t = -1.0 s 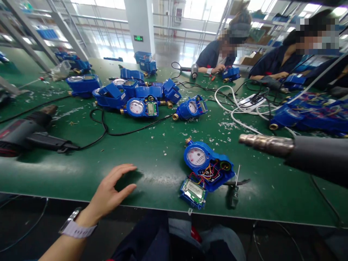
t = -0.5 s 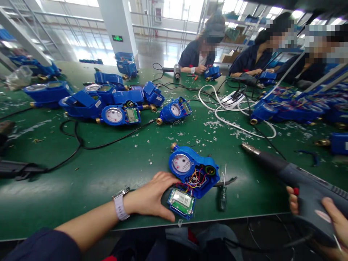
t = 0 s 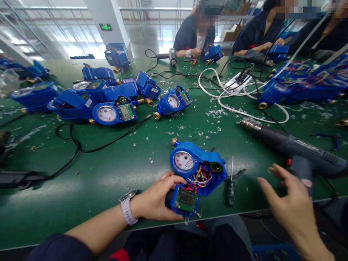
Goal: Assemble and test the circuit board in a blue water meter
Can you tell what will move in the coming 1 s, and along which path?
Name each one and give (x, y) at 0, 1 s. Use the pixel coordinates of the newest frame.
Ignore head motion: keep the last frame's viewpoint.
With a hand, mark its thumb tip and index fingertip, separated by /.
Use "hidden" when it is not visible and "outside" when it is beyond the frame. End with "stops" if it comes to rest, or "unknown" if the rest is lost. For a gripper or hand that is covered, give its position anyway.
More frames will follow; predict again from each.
green-handled screwdriver: (231, 188) (214, 222)
left hand: (182, 221)/(186, 184) (181, 228)/(187, 189)
right hand: (260, 177)/(272, 165) (225, 235)/(207, 219)

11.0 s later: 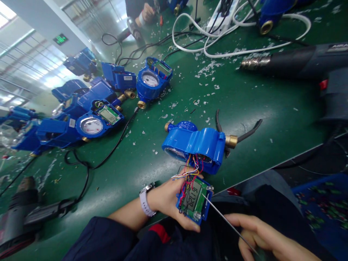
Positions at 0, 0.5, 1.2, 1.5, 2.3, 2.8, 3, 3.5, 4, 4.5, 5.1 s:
blue water meter body: (195, 146) (195, 146) (195, 146) (195, 146) (202, 143) (204, 130) (201, 136) (206, 141) (208, 142) (215, 154) (227, 159)
LCD circuit board in blue tray: (195, 199) (196, 199) (198, 204) (215, 197) (239, 141) (228, 105) (216, 111) (225, 123) (230, 124) (229, 129) (240, 130)
green-handled screwdriver: hidden hidden (282, 114) (267, 99) stops
left hand: (194, 247)/(203, 186) (194, 247)/(212, 187) (191, 260)/(213, 173) outside/(222, 163) (190, 131)/(186, 109) (187, 109)/(188, 115) (185, 119)/(188, 126) (188, 134)/(188, 139) (190, 137)/(192, 136) (204, 155)/(197, 125) (222, 163)/(225, 129)

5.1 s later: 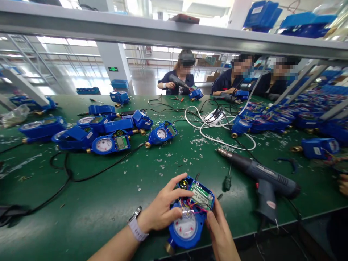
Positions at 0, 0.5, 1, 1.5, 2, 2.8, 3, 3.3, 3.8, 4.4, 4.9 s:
left hand: (183, 213)/(193, 192) (184, 210)/(192, 195) (185, 225)/(192, 196) (183, 224)/(190, 196) (180, 224)/(198, 205) (185, 226)/(197, 223) (186, 227)/(195, 223) (185, 225)/(195, 222) (186, 227)/(195, 222) (184, 225)/(195, 223) (181, 222)/(197, 222)
right hand: (209, 207)/(210, 192) (206, 210)/(208, 194) (210, 202)/(201, 193) (209, 205)/(199, 195) (203, 208)/(199, 197) (203, 210)/(195, 198) (204, 210)/(196, 199) (203, 208)/(196, 199) (207, 211)/(197, 199) (204, 212)/(195, 203) unknown

